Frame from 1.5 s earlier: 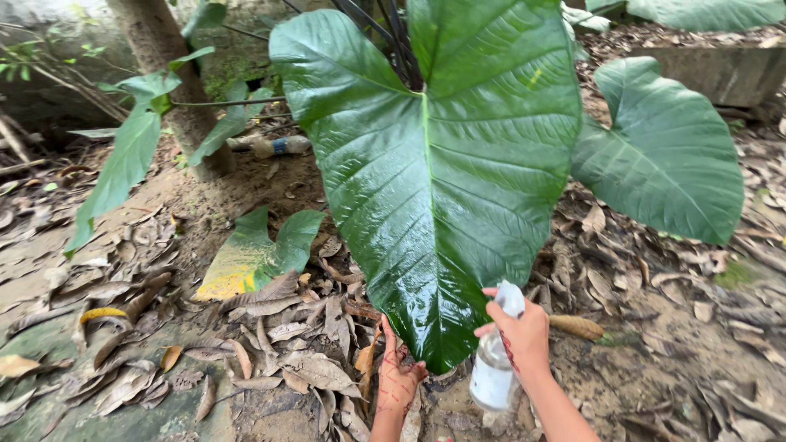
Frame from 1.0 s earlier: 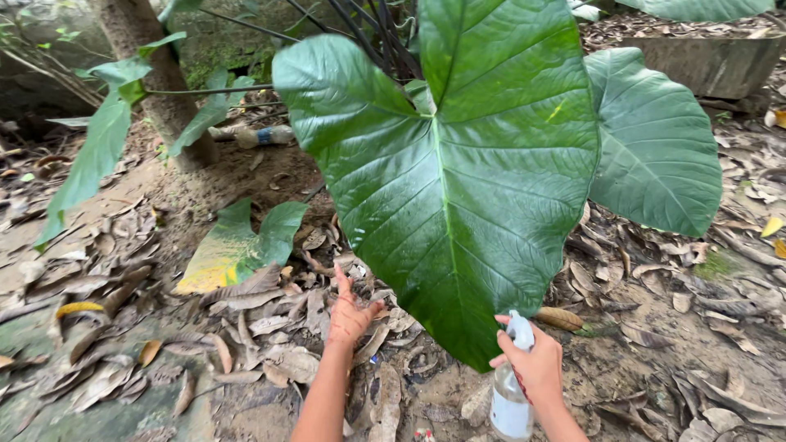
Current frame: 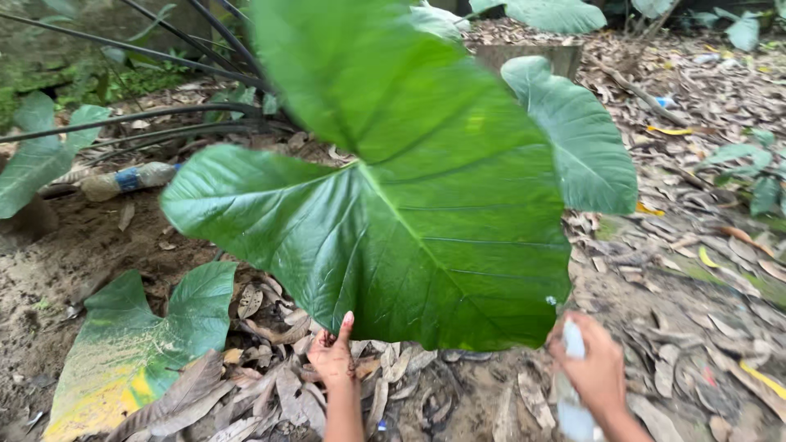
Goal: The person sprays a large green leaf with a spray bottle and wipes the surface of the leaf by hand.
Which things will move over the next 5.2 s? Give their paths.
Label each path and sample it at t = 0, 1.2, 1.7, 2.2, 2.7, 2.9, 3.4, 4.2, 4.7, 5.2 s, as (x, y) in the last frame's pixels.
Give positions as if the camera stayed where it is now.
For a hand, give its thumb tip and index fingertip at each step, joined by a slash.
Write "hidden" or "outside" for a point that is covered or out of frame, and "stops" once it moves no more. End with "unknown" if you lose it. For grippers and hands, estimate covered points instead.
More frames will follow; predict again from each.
clear spray bottle with white trigger: (574, 388) (500, 347) (483, 361) (470, 372) (464, 368) (465, 364) (461, 373) (458, 378) (470, 367) (482, 361)
large glossy green elephant ear leaf: (395, 203) (440, 187) (438, 188) (431, 190) (432, 209) (434, 207) (434, 206) (435, 211) (417, 183) (421, 182)
left hand: (349, 315)/(344, 316) (373, 302)/(357, 319) (370, 307)/(351, 302) (369, 311)/(349, 304) (372, 317)/(346, 299) (372, 316)/(342, 299) (374, 316)/(342, 297) (373, 318)/(331, 295) (338, 296)/(320, 300) (328, 293)/(327, 275)
right hand: (556, 342)/(565, 318) (459, 297)/(472, 306) (440, 316)/(452, 320) (423, 324)/(437, 329) (417, 324)/(431, 327) (417, 317)/(432, 322) (409, 325)/(425, 331) (406, 333)/(421, 337) (424, 317)/(435, 320) (434, 311)/(448, 317)

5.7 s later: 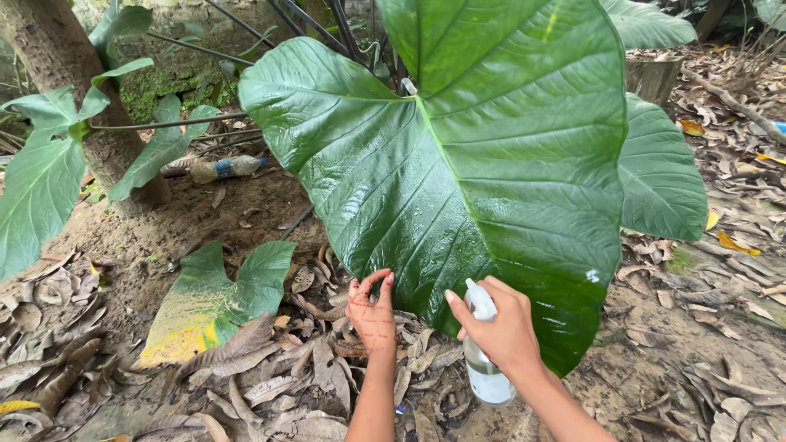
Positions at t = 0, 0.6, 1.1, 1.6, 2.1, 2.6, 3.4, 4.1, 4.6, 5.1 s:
clear spray bottle with white trigger: (486, 352) (485, 343) (465, 340) (447, 295) (465, 323) (485, 331) (491, 338) (488, 333) (492, 340) (502, 348)
large glossy green elephant ear leaf: (447, 156) (444, 164) (460, 155) (489, 144) (483, 147) (462, 162) stops
left hand: (393, 277)/(381, 266) (396, 290)/(377, 276) (417, 283)/(412, 273) (427, 278)/(438, 267) (441, 285)/(433, 269) (427, 307)/(406, 278) (428, 310)/(390, 271) stops
right hand: (448, 298)/(462, 308) (458, 292)/(471, 302) (440, 285)/(451, 289) (418, 242)/(453, 228) (449, 290)/(465, 262) (464, 300)/(470, 268) (473, 307)/(484, 294) (467, 299)/(484, 296) (471, 299)/(481, 291) (478, 310)/(496, 312)

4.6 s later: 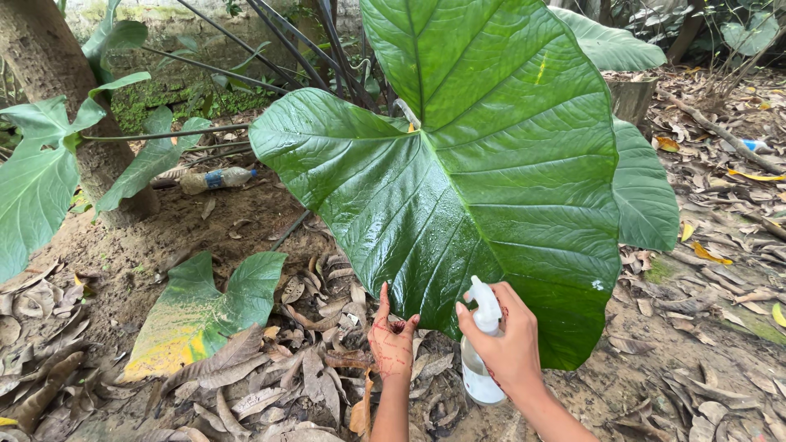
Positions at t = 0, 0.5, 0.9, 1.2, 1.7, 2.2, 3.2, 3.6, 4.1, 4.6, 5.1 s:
clear spray bottle with white trigger: (483, 351) (493, 360) (496, 364) (498, 375) (502, 377) (501, 382) (493, 369) (502, 355) (513, 349) (525, 387) (490, 375)
large glossy green elephant ear leaf: (451, 179) (450, 180) (451, 180) (451, 180) (448, 180) (449, 178) (474, 174) (492, 171) (491, 178) (491, 207) (471, 218)
left hand: (420, 322)/(382, 282) (420, 323)/(383, 284) (421, 323)/(383, 283) (419, 322)/(382, 283) (413, 319)/(378, 285) (413, 317)/(378, 283) (444, 310)/(388, 288) (484, 310)/(452, 292) (482, 305)/(458, 309) (386, 249)/(368, 248) (409, 293)/(385, 297)
right hand: (462, 311)/(472, 303) (469, 322)/(487, 324) (473, 327)/(485, 322) (473, 337)/(486, 333) (475, 340)/(487, 336) (470, 351)/(481, 342) (467, 330)/(485, 307) (487, 326)/(506, 300) (502, 322)/(513, 299) (506, 362)/(510, 334) (460, 334)/(467, 320)

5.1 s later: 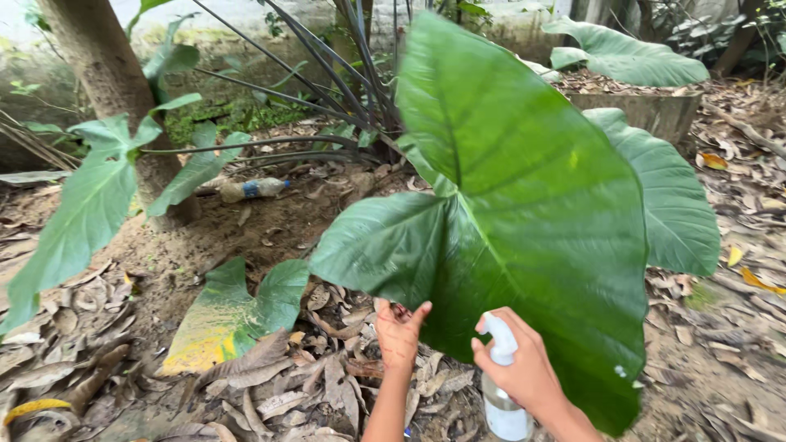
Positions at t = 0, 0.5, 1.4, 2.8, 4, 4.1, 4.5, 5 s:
clear spray bottle with white trigger: (504, 387) (461, 390) (449, 405) (447, 400) (455, 393) (457, 393) (458, 397) (454, 407)
large glossy green elephant ear leaf: (491, 233) (475, 255) (462, 254) (450, 238) (437, 246) (437, 246) (436, 237) (430, 236)
left hand: (428, 304)/(405, 307) (430, 330)/(406, 329) (407, 328)/(385, 326) (387, 306)/(355, 285) (366, 313)/(353, 320) (366, 312)/(352, 320) (361, 302)/(348, 314) (349, 294)/(320, 288)
right hand: (476, 345)/(482, 331) (430, 339)/(444, 337) (410, 361)/(422, 353) (416, 340)/(431, 342) (425, 335)/(441, 337) (426, 335)/(446, 340) (424, 339)/(444, 347) (414, 355)/(431, 356)

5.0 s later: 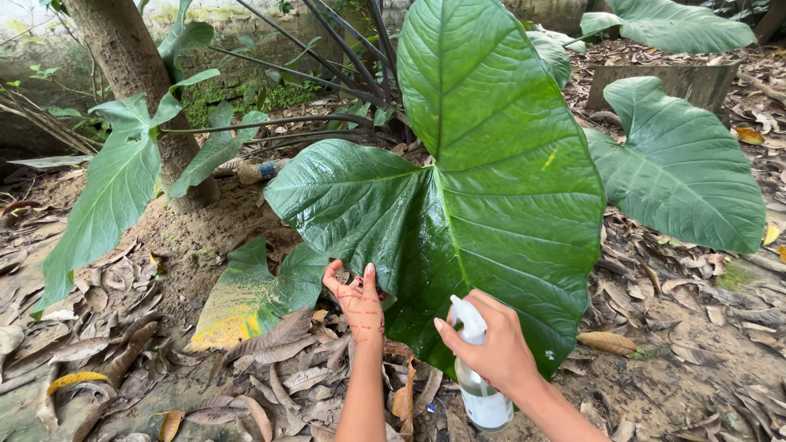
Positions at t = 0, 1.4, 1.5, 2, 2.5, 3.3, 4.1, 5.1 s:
clear spray bottle with white trigger: (480, 374) (558, 331) (564, 330) (565, 348) (611, 338) (621, 303) (624, 317) (615, 326)
large glossy green elephant ear leaf: (452, 209) (453, 203) (448, 202) (474, 189) (506, 214) (489, 215) (493, 236) (487, 237)
left hand: (371, 268)/(342, 261) (368, 266)/(337, 246) (366, 267)/(333, 248) (395, 242)/(359, 218) (496, 176)/(490, 149) (515, 176)/(510, 168) (524, 197)/(521, 190) (519, 196)/(515, 185)
right hand: (440, 324)/(457, 326) (545, 269)/(571, 259) (549, 273)/(576, 262) (551, 291)/(562, 292) (596, 315)/(606, 306) (608, 257)/(626, 259) (612, 253)/(634, 265) (594, 267)/(611, 272)

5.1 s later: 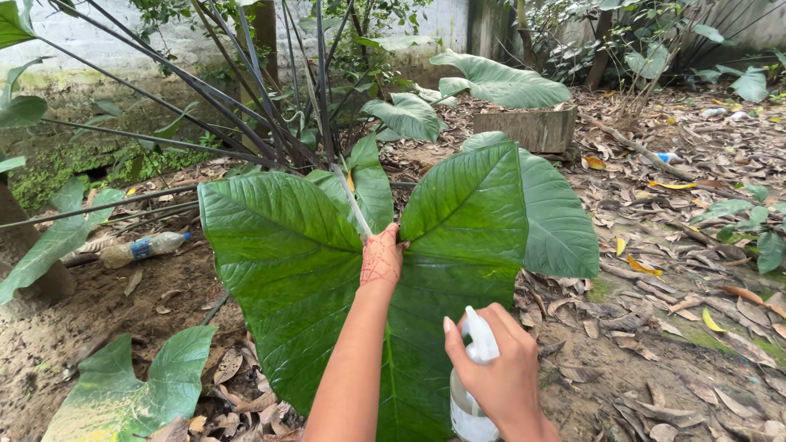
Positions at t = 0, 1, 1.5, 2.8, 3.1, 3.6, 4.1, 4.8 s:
clear spray bottle with white trigger: (474, 387) (509, 358) (495, 355) (472, 372) (470, 374) (477, 370) (482, 361) (483, 368)
large glossy green elephant ear leaf: (378, 289) (374, 285) (371, 290) (367, 293) (367, 295) stops
left hand: (403, 243)/(398, 233) (399, 239)/(392, 231) (396, 248)/(393, 238) (392, 253)/(386, 246) stops
right hand: (449, 325)/(467, 327) (506, 294)/(523, 308) (485, 290)/(500, 300) (452, 310)/(473, 323) (453, 314)/(475, 325) (461, 311)/(474, 319) (473, 295)/(492, 313) (467, 306)/(486, 318)

